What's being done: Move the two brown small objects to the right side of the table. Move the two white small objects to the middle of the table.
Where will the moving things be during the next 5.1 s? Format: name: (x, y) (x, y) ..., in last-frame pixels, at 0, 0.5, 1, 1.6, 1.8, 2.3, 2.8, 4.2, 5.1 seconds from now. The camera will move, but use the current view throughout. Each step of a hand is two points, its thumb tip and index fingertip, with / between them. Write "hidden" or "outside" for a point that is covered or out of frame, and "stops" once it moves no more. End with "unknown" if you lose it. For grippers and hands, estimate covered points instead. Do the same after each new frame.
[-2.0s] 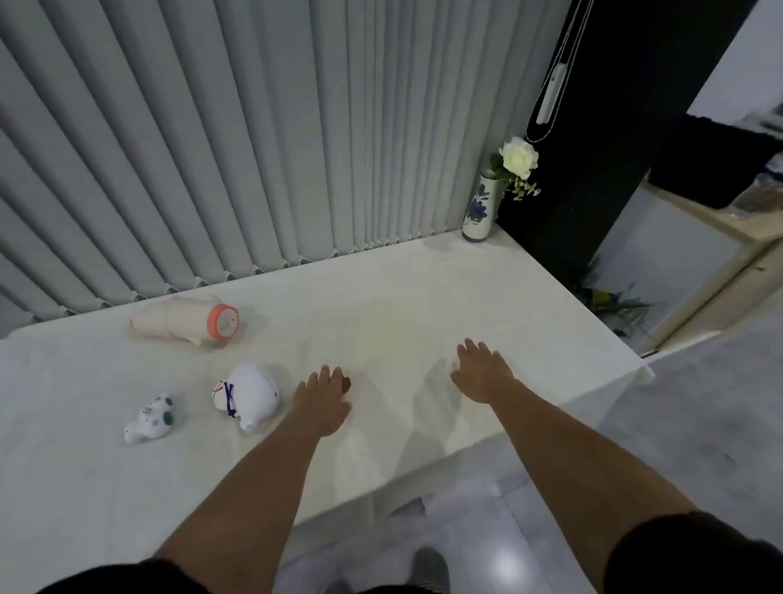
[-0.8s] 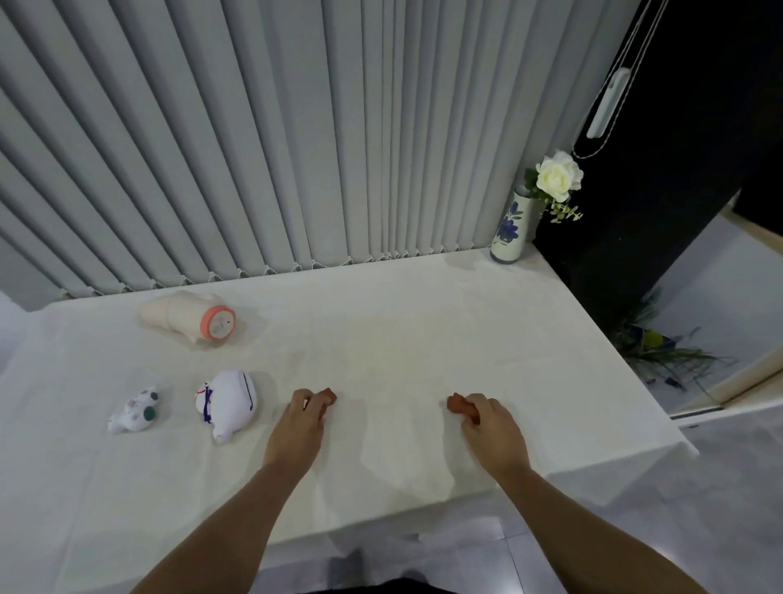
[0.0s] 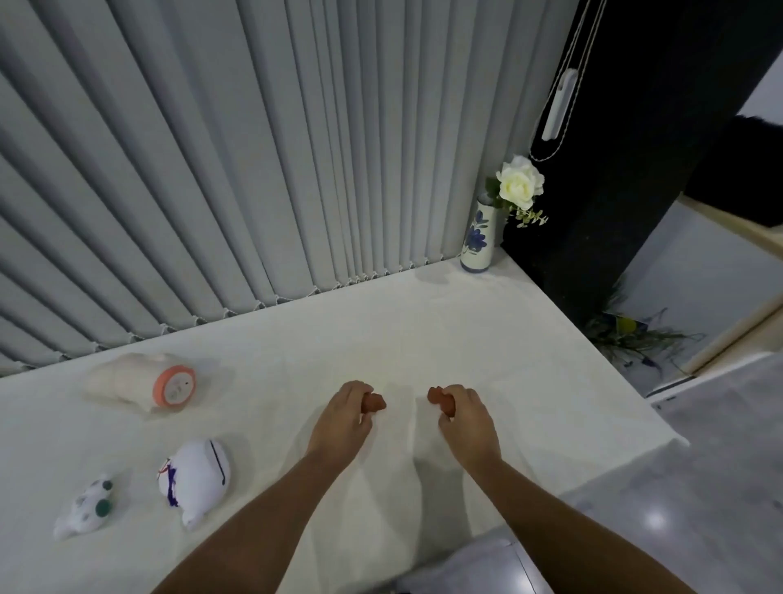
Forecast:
small brown figurine: (373, 402) (427, 363) (444, 367) stops
small brown figurine: (442, 398) (469, 366) (466, 369) stops
small white spotted cat figurine: (87, 508) (87, 508) (87, 508) (87, 508) (87, 508) (87, 508) (87, 508) (95, 499) (118, 507)
larger white cat figurine with purple ribbon: (194, 479) (194, 479) (194, 479) (194, 479) (194, 479) (194, 479) (194, 479) (215, 474) (205, 465)
left hand: (365, 414)/(369, 394) (416, 369)/(426, 347) (433, 367)/(448, 359) (434, 367)/(446, 345) (427, 372)/(432, 344) (341, 407)/(328, 381) (167, 501)/(156, 485) (111, 509)/(93, 496) (117, 516)/(114, 507)
right hand: (449, 414)/(441, 396) (468, 367)/(470, 352) (462, 371)/(462, 366) (467, 379)/(465, 359) (467, 369)/(471, 348) (398, 387)/(396, 353) (254, 455)/(251, 416) (173, 519)/(189, 483) (180, 490)/(193, 472)

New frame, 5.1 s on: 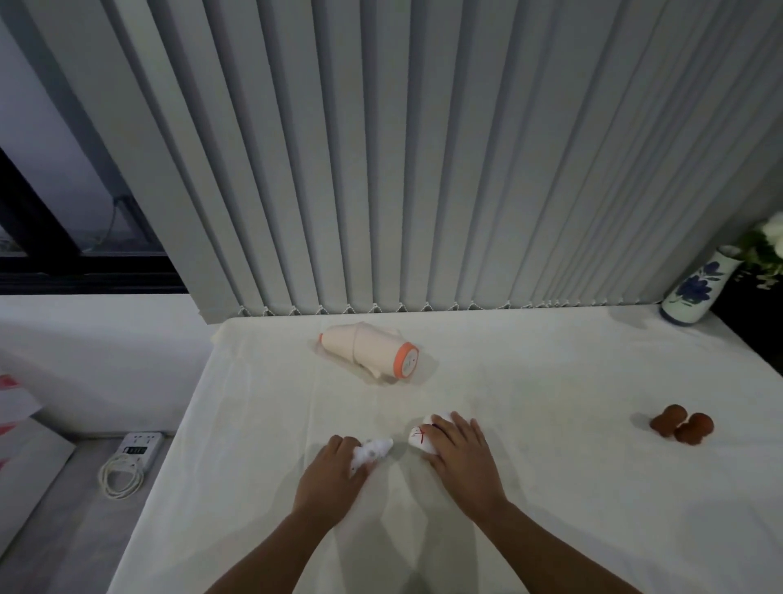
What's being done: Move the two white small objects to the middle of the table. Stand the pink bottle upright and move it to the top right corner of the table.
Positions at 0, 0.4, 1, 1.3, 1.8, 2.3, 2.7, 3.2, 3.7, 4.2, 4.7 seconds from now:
small white spotted cat figurine: (369, 453) (436, 415) (540, 397) (548, 392) (548, 386) (557, 385) (559, 384) (550, 382) stops
larger white cat figurine with purple ribbon: (438, 440) (501, 427) (590, 404) (588, 403) (596, 403) (601, 402) (606, 401) (605, 399) (619, 403) stops
left hand: (368, 461)/(360, 452) (437, 428)/(427, 412) (528, 395)/(528, 373) (534, 391)/(538, 370) (539, 382)/(543, 366) (541, 380)/(549, 361) (541, 381)/(551, 358) (534, 384)/(534, 359) (429, 380)/(423, 356) (333, 368)/(322, 357) (345, 324)/(319, 337)
right hand: (427, 455)/(426, 443) (509, 422)/(501, 402) (602, 392)/(589, 378) (598, 407)/(589, 390) (606, 419)/(593, 382) (609, 416)/(596, 381) (613, 409)/(596, 382) (610, 401)/(596, 379) (532, 372)/(530, 345) (389, 347)/(396, 326) (366, 342)/(383, 323)

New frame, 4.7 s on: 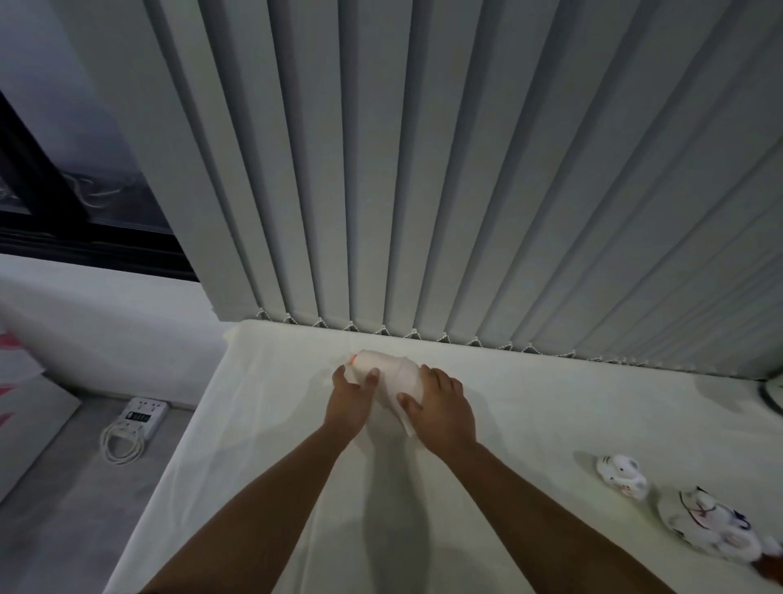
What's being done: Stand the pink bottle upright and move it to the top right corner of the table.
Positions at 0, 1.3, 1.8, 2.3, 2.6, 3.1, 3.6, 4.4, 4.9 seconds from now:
pink bottle-shaped doll: (393, 382) (441, 433) (447, 471) (457, 498) (456, 495) (447, 467) (563, 407) (593, 411) (589, 406)
left hand: (380, 365)/(345, 367) (449, 416)/(412, 373) (447, 440)/(417, 403) (454, 473)/(419, 446) (472, 491)/(428, 447) (460, 463)/(444, 422) (572, 424)/(546, 381) (585, 430)/(574, 381) (582, 431)/(573, 399)
right hand: (403, 391)/(424, 366) (442, 468)/(473, 428) (480, 489)/(482, 436) (489, 523)/(466, 491) (491, 490)/(471, 459) (464, 444)/(447, 426) (581, 410)/(574, 386) (591, 429)/(611, 417) (586, 443)/(599, 407)

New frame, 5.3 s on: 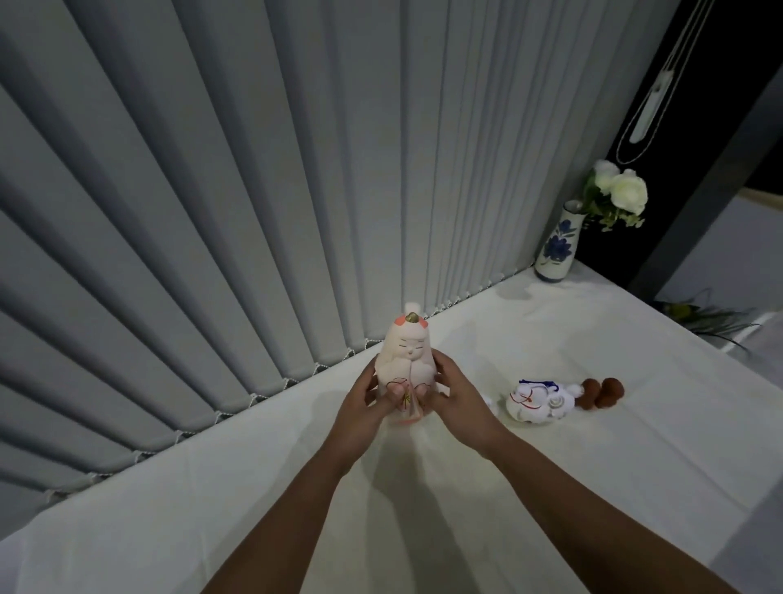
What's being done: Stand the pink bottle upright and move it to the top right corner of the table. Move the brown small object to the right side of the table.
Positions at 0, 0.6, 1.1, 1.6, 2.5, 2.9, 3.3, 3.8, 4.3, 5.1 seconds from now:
small brown figurine: (589, 393) (589, 393) (589, 393) (589, 393) (589, 393) (589, 393) (589, 393) (589, 393) (589, 393) (608, 329)
small brown figurine: (609, 392) (609, 392) (609, 392) (609, 392) (609, 392) (609, 392) (609, 392) (609, 392) (608, 393) (643, 314)
pink bottle-shaped doll: (406, 365) (524, 305) (577, 272) (547, 251) (532, 248) stops
left hand: (405, 384)/(398, 354) (534, 315)/(526, 289) (599, 275)/(578, 257) (560, 256)/(547, 246) (534, 257)/(518, 247) (530, 270)/(508, 261) (569, 317)/(557, 312) (606, 389)/(589, 366) (583, 388)/(590, 385) (622, 328)/(607, 319)
right hand: (421, 389)/(420, 354) (543, 324)/(539, 291) (599, 286)/(588, 256) (565, 268)/(553, 237) (547, 264)/(548, 232) (550, 267)/(550, 244) (589, 300)/(580, 283) (623, 382)/(607, 356) (622, 393)/(612, 390) (658, 317)/(658, 316)

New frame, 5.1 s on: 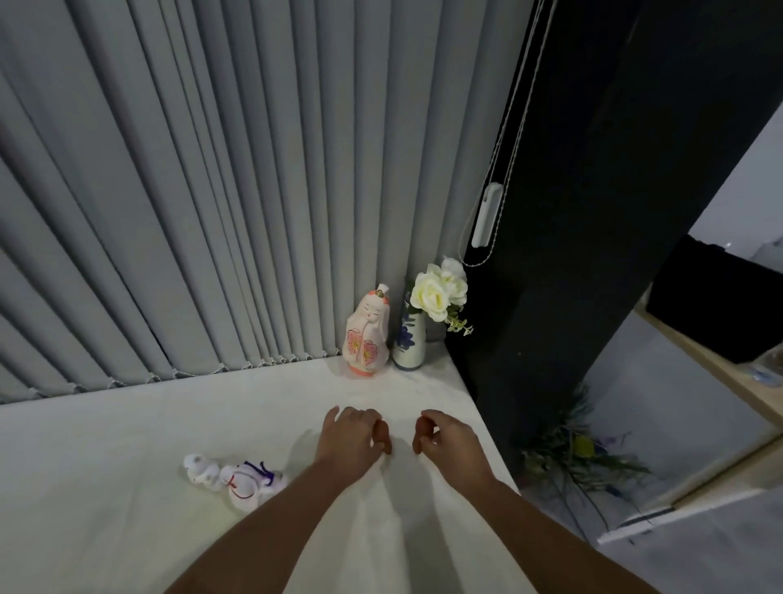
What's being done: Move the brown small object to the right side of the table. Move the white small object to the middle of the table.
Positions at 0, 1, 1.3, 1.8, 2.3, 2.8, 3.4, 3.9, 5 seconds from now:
small brown figurine: (382, 436) (420, 398) stops
small brown figurine: (423, 432) (436, 394) stops
small white spotted cat figurine: (204, 472) (204, 472) (204, 472) (204, 472) (204, 472) (204, 472) (204, 472) (213, 475) (303, 394)
larger white cat figurine with purple ribbon: (254, 487) (254, 487) (254, 487) (254, 487) (254, 487) (254, 487) (262, 488) (255, 489) (356, 400)
left hand: (381, 440)/(378, 425) (418, 393)/(411, 387) (421, 396)/(414, 386) (421, 399)/(415, 385) (402, 405)/(396, 380) (305, 421)/(296, 397) (180, 486)/(193, 446) (199, 479)/(218, 454) (290, 397)/(301, 379)
right hand: (427, 440)/(424, 439) (442, 392)/(437, 384) (443, 394)/(436, 388) (445, 396)/(436, 389) (438, 392)/(429, 378) (359, 415)/(349, 390) (234, 484)/(250, 457) (230, 483)/(240, 470) (349, 388)/(350, 373)

